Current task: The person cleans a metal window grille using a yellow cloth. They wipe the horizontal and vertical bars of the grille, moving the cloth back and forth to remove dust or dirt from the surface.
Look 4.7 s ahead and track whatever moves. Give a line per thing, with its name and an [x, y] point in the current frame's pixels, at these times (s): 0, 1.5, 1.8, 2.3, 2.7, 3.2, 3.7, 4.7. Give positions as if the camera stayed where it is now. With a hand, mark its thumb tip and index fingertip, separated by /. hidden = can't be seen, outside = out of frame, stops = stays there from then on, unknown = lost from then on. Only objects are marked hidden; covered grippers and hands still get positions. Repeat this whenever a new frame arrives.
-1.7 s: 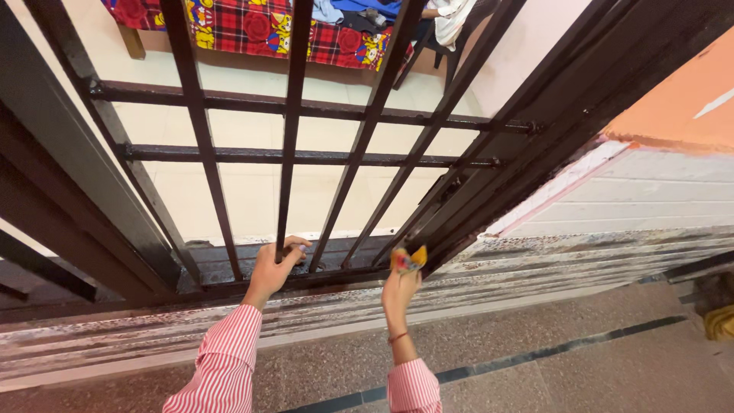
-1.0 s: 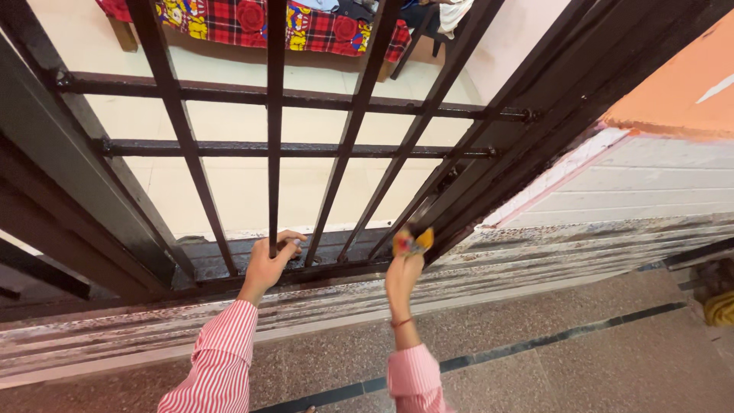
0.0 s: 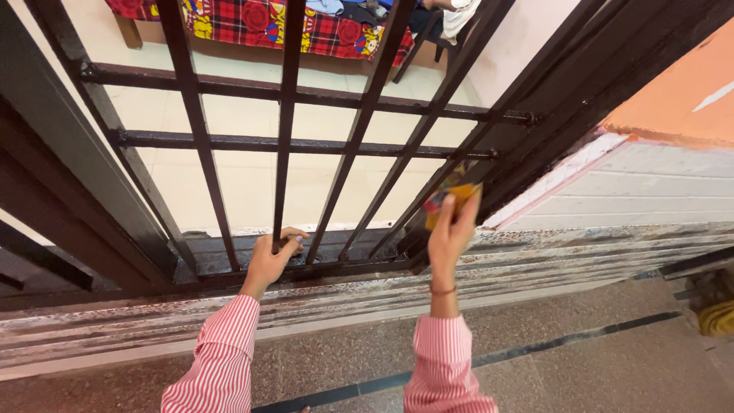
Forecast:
yellow cloth: [452, 198] [405, 240] [402, 241] [466, 171] [418, 224] [396, 244] [481, 160] [395, 247]
right hand: [449, 197]/[474, 180] [408, 245]/[423, 232] [403, 244]/[415, 229] [466, 177]/[486, 155] [417, 228]/[436, 217] [395, 250]/[408, 235] [476, 163]/[507, 141] [394, 253]/[401, 242]

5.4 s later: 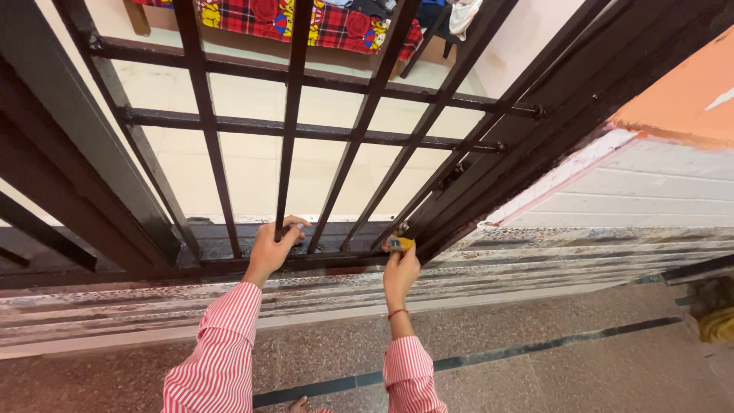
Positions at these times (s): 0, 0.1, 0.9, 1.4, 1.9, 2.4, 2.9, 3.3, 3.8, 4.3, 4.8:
yellow cloth: [398, 243] [405, 238] [429, 207] [452, 182] [408, 234] [388, 263] [389, 252] [387, 254] [386, 255] [382, 252] [403, 265]
right hand: [398, 248]/[412, 236] [401, 239]/[419, 229] [431, 205]/[445, 192] [452, 184]/[471, 165] [409, 237]/[425, 226] [386, 272]/[401, 256] [391, 249]/[396, 244] [387, 253]/[397, 246] [385, 258]/[395, 251] [379, 252]/[403, 245] [405, 271]/[413, 262]

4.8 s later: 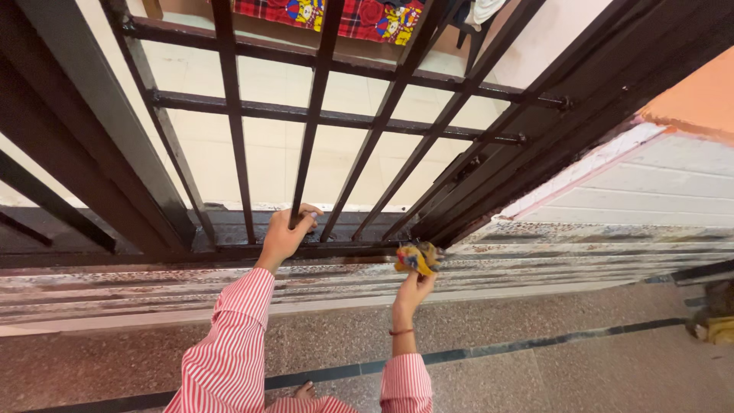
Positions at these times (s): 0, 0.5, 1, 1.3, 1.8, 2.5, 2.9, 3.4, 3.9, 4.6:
yellow cloth: [415, 258] [384, 260] [369, 227] [366, 225] [385, 224] [391, 223] [332, 258] [349, 230] [378, 224] [381, 223]
right hand: [418, 264]/[426, 255] [383, 270]/[389, 254] [351, 241]/[360, 228] [352, 240]/[363, 224] [365, 238]/[379, 224] [361, 237]/[370, 219] [328, 263]/[339, 242] [316, 244]/[324, 220] [356, 234]/[357, 214] [358, 231]/[363, 218]

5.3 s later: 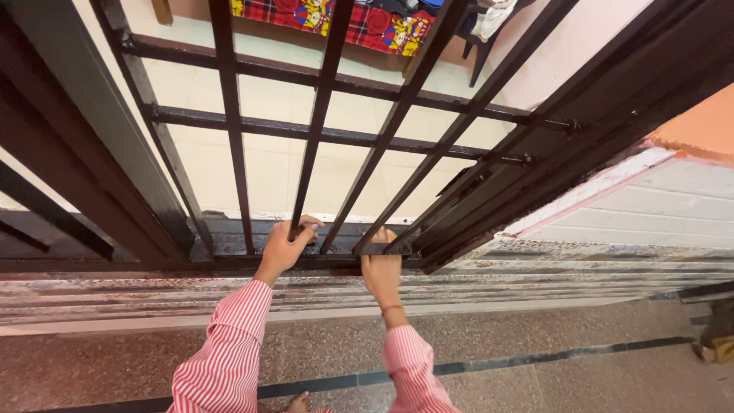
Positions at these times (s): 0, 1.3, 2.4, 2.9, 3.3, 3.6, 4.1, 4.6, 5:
yellow cloth: hidden [356, 265] [317, 245] [363, 236] [301, 275] [304, 274] [310, 273] [257, 276] [259, 255]
left hand: [315, 225]/[321, 225] [314, 225]/[320, 224] [313, 228]/[316, 225] [317, 230]/[320, 227] [313, 229]/[318, 225] [315, 230]/[317, 226] [314, 231]/[316, 226] [311, 233]/[312, 222] [273, 281]/[257, 266]
right hand: [365, 250]/[370, 233] [349, 260]/[368, 241] [289, 269]/[300, 247] [337, 245]/[337, 231] [293, 280]/[308, 259] [303, 254]/[305, 241] [308, 261]/[321, 238] [249, 261]/[255, 228] [256, 282]/[263, 228]

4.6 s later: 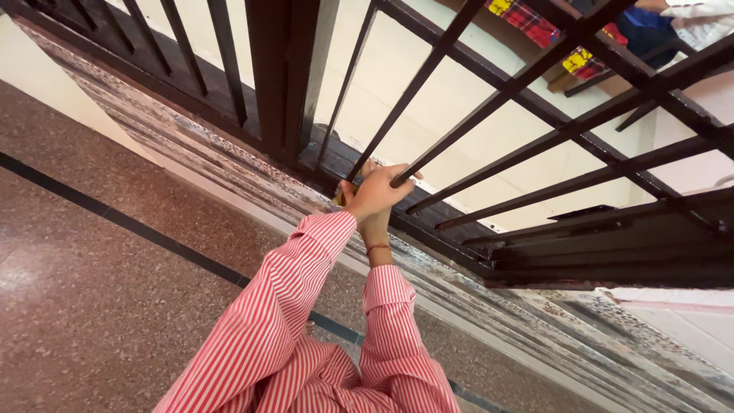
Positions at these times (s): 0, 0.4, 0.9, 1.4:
yellow cloth: [343, 196] [356, 179] [374, 178] [333, 154]
left hand: [411, 185]/[416, 176] [358, 208]/[350, 188] [373, 206]/[360, 180] [358, 191]/[357, 161]
right hand: [343, 179]/[363, 154] [340, 201]/[371, 158] [435, 210]/[455, 204] [451, 205]/[479, 203]

